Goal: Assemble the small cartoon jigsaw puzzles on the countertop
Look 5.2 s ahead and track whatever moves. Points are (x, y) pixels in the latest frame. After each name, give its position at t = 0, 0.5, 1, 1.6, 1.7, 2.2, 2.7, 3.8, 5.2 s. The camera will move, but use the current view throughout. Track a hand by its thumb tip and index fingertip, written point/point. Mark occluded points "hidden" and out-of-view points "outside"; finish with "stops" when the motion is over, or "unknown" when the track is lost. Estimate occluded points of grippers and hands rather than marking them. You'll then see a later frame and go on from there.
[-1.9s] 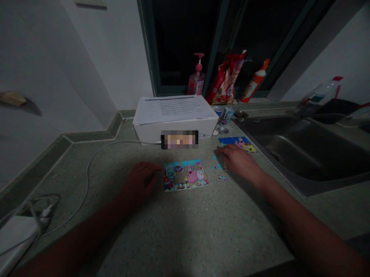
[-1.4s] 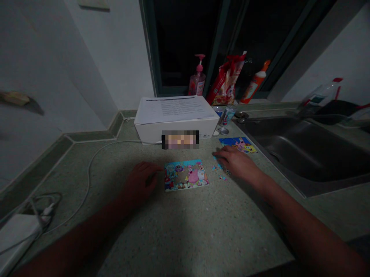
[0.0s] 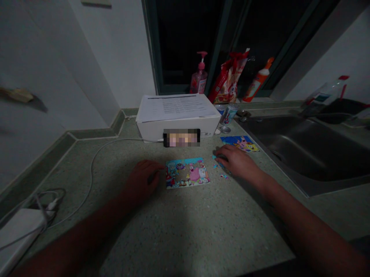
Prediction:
turquoise puzzle piece: (214, 157) (214, 157) (214, 157) (196, 162) (196, 163) (195, 164) (195, 165) hidden hidden
right hand: (217, 158)/(215, 157) (216, 158)/(214, 156) (217, 158)/(214, 157) (201, 165)/(198, 163) (199, 165)/(197, 163) (198, 166)/(195, 165) (198, 165)/(195, 168) (249, 160)/(247, 163) (210, 165)/(209, 167)

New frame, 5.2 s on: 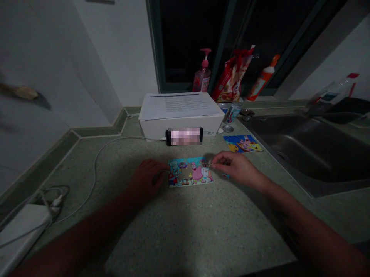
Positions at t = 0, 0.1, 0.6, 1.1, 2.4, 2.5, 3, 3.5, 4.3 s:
yellow and pink puzzle piece: (209, 166) (201, 169) (184, 181) (182, 185) stops
left hand: (163, 171)/(172, 173) (167, 174)/(173, 175) (175, 180)/(178, 180) (177, 184)/(179, 183) stops
right hand: (213, 165)/(212, 166) (204, 169)/(204, 170) (185, 183)/(188, 182) (184, 189)/(185, 188) (184, 193)/(179, 194) (184, 193)/(178, 193) (184, 190)/(178, 187) stops

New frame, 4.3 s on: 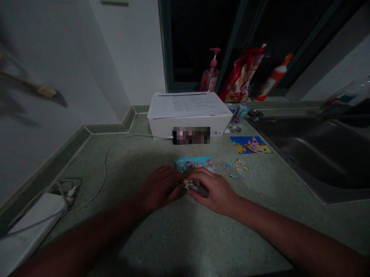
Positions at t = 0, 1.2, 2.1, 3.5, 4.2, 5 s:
yellow and pink puzzle piece: (187, 182) (199, 170) (190, 168) (192, 173) stops
right hand: (190, 190)/(186, 184) (202, 174)/(201, 171) (192, 171)/(191, 168) (194, 176)/(192, 171) (195, 172)/(191, 170) (198, 170)/(193, 171)

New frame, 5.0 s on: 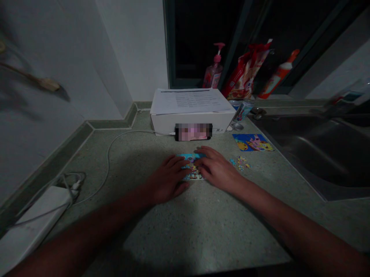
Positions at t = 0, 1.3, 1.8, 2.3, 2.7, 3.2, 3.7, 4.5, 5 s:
left hand: (188, 184)/(195, 172) (188, 185)/(197, 172) (188, 186)/(197, 175) (190, 188)/(200, 175) (188, 187)/(201, 174) (187, 186)/(198, 180) (189, 190)/(198, 188) (187, 186)/(194, 185) (179, 170)/(184, 173)
right hand: (200, 166)/(195, 167) (198, 169)/(196, 170) (199, 169)/(197, 169) (199, 170)/(196, 169) (197, 167)/(196, 169) (202, 168)/(196, 166) (199, 169)/(195, 171) (202, 168)/(198, 172) (228, 149)/(225, 151)

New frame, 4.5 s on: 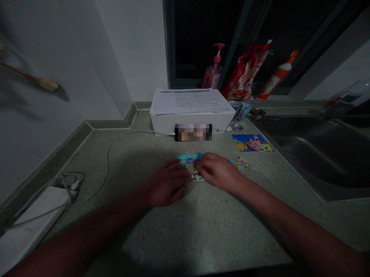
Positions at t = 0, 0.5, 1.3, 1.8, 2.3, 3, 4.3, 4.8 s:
yellow and white puzzle piece: hidden hidden hidden hidden hidden hidden (196, 174) (192, 180)
left hand: (186, 187)/(194, 185) (179, 170)/(184, 173) (176, 169)/(183, 172) (176, 168)/(182, 170) (176, 168)/(181, 171) (176, 169)/(182, 171) (184, 177)/(188, 174) (187, 182)/(190, 180)
right hand: (201, 169)/(198, 172) (228, 149)/(224, 151) (246, 156)/(242, 161) (246, 156)/(243, 161) unknown

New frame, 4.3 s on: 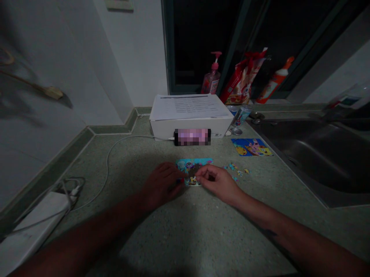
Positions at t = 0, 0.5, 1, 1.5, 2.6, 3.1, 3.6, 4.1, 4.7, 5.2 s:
yellow and white puzzle piece: (195, 179) (191, 186) (189, 181) (189, 181) hidden (195, 210) stops
pale multicolored puzzle piece: hidden hidden hidden hidden hidden (239, 172) (239, 172) (238, 171) (240, 175) (227, 172)
right hand: (195, 179)/(196, 180) (192, 185)/(193, 185) (194, 183)/(192, 181) (194, 183)/(191, 182) (246, 172)/(241, 173) (243, 174)/(245, 178) (243, 173)/(244, 177) (246, 176)/(241, 175) (243, 177)/(244, 176) (229, 177)/(225, 173)

